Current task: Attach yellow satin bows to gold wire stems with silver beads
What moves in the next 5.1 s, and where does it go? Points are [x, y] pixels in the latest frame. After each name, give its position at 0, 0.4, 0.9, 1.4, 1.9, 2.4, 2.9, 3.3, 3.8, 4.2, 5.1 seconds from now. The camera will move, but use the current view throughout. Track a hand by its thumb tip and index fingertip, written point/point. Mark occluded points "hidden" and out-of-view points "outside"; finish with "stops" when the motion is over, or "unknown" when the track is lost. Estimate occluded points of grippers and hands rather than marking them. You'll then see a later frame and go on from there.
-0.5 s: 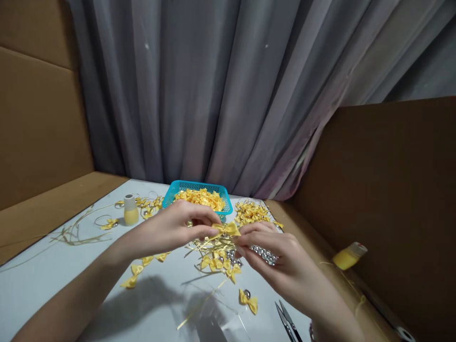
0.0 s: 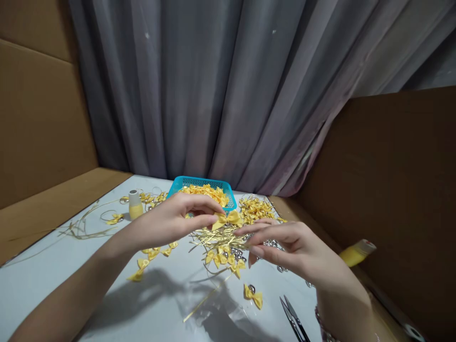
yellow satin bow with silver bead and gold loop: [226, 220] [233, 225] [239, 238] [239, 234] [242, 237] [241, 245] [234, 228] [233, 228] [231, 229] [232, 237] [239, 239]
left hand: [220, 219]/[224, 219] [213, 228]/[227, 233] [223, 237]/[231, 230] [230, 234]/[228, 242] [221, 237]/[234, 249] [223, 238]/[227, 252] [227, 239]/[233, 241] [229, 238]/[234, 250] [221, 222]/[228, 227] [234, 226]/[217, 244] [238, 245]/[224, 255]
right hand: [250, 249]/[250, 266] [243, 246]/[238, 257] [246, 258]/[231, 263] [247, 249]/[232, 252] [253, 246]/[243, 254] [252, 256]/[242, 265] [246, 234]/[241, 237] [246, 234]/[241, 236] [243, 234]/[238, 238] [239, 238]/[235, 247] [244, 247]/[240, 268]

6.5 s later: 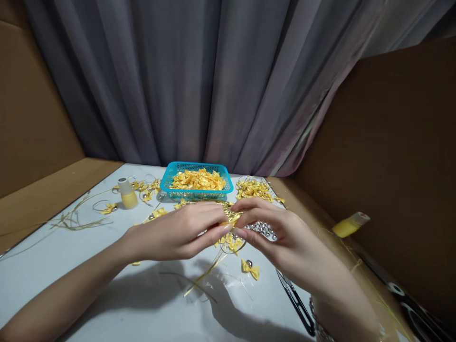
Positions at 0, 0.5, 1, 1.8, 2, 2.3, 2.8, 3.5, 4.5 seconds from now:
yellow satin bow with silver bead and gold loop: [233, 220] [234, 227] [234, 228] [232, 226] [232, 226] [232, 229] [231, 228] [230, 225] [219, 194]
left hand: [228, 229]/[220, 241] [228, 234]/[216, 244] [227, 233]/[218, 244] [228, 229]/[211, 241] [227, 229]/[212, 242] [226, 227]/[210, 242] [229, 233]/[212, 243] [225, 230]/[212, 243] [215, 202]/[208, 213]
right hand: [235, 228]/[234, 237] [237, 231]/[240, 242] [234, 236]/[246, 216] [232, 233]/[248, 212] [232, 234]/[248, 214] [229, 236]/[246, 216] [231, 232]/[247, 215] [234, 226]/[243, 210] [231, 200]/[233, 202]

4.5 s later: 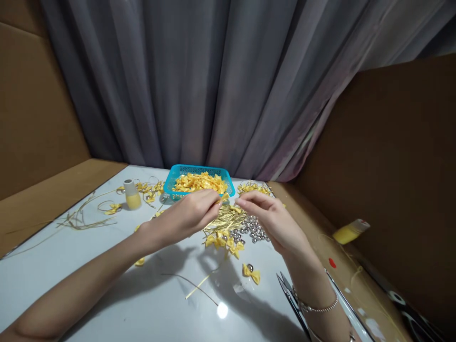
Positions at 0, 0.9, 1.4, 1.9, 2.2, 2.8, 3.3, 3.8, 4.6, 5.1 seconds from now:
yellow satin bow with silver bead and gold loop: [224, 198] [219, 199] [220, 219] [224, 258] [218, 269] [207, 290] [208, 290] [209, 288] [214, 245] [216, 243]
needle with yellow thread: [234, 205] [312, 217] [343, 199] [336, 218] [313, 240] [251, 298] [231, 294] [223, 290] hidden hidden
left hand: [219, 205]/[213, 216] [217, 203]/[208, 213] [220, 220]/[208, 226] [223, 257]/[212, 261] [217, 268]/[206, 270] [207, 288]/[195, 290] [207, 289]/[195, 291] [208, 285]/[197, 290] [211, 247]/[204, 257] [212, 246]/[206, 256]
right hand: [236, 203]/[237, 206] [329, 221]/[319, 213] [402, 195]/[445, 163] [423, 167]/[384, 166] [350, 184]/[328, 178] [262, 283]/[269, 291] [242, 294]/[240, 315] [226, 290]/[215, 294] [216, 250]/[218, 251] [222, 268]/[218, 256]

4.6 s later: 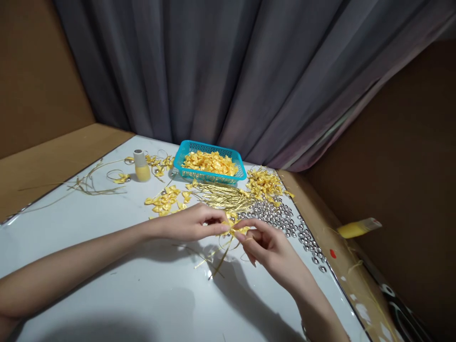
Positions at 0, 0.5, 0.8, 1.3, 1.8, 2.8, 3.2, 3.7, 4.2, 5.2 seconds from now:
yellow satin bow with silver bead and gold loop: [232, 228] [234, 226] [234, 225] [233, 223] [234, 219] [236, 223] [236, 226] [235, 227] [234, 228] [235, 222]
right hand: [235, 233]/[235, 233] [240, 251]/[235, 238] [238, 233]/[236, 235] [242, 233]/[233, 239] [257, 227]/[255, 222] [246, 235]/[244, 230] [246, 233]/[242, 231] [245, 233]/[242, 232] [245, 233]/[242, 233] [250, 242]/[250, 235]

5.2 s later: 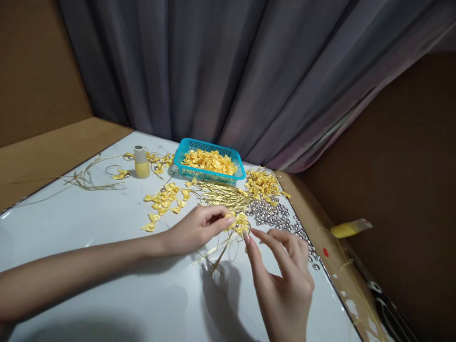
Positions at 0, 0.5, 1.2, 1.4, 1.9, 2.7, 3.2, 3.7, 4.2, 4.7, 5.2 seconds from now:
yellow satin bow with silver bead and gold loop: [237, 220] [237, 219] [238, 223] [239, 225] [240, 227] [228, 206] [219, 200] [219, 200] [221, 200] stops
needle with yellow thread: [248, 234] [237, 229] [233, 237] [231, 240] [228, 246] [226, 258] [220, 282] [254, 253] [243, 238] [230, 234] [228, 233]
left hand: [234, 219]/[229, 231] [234, 221]/[230, 233] [233, 228]/[232, 239] [233, 233]/[234, 242] [231, 233]/[234, 242] [225, 211]/[224, 219] [218, 199]/[218, 208] [218, 200]/[216, 209] [221, 201]/[216, 212] [222, 202]/[215, 214] [226, 201]/[224, 216]
right hand: [251, 239]/[252, 233] [240, 232]/[240, 233] [234, 240]/[234, 256] [233, 242]/[236, 262] [227, 249]/[235, 270] [223, 279]/[217, 300] [221, 303]/[209, 317] [257, 270]/[242, 272] [248, 242]/[235, 242] [229, 241]/[219, 237] [229, 238]/[219, 232]

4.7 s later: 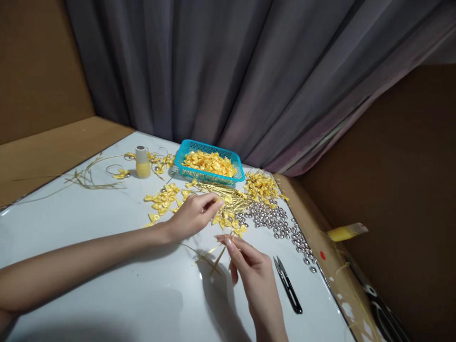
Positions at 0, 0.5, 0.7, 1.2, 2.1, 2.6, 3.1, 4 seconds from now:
yellow satin bow with silver bead and gold loop: [222, 202] [222, 203] [221, 203] [221, 203] [224, 210] stops
needle with yellow thread: [229, 235] [227, 233] [228, 232] [229, 231] [238, 224] [237, 224] [235, 225] [246, 227]
left hand: [222, 203]/[215, 215] [226, 202]/[223, 217] [227, 202]/[223, 216] [225, 202]/[220, 215] [226, 210]/[223, 223] [226, 213]/[221, 226] [225, 213]/[220, 226] [226, 211]/[224, 223]
right hand: [228, 241]/[218, 237] [228, 239]/[219, 233] [229, 238]/[219, 240] [234, 237]/[226, 247] [244, 227]/[232, 223] [242, 227]/[231, 224] [238, 228]/[226, 227] [258, 232]/[247, 237]

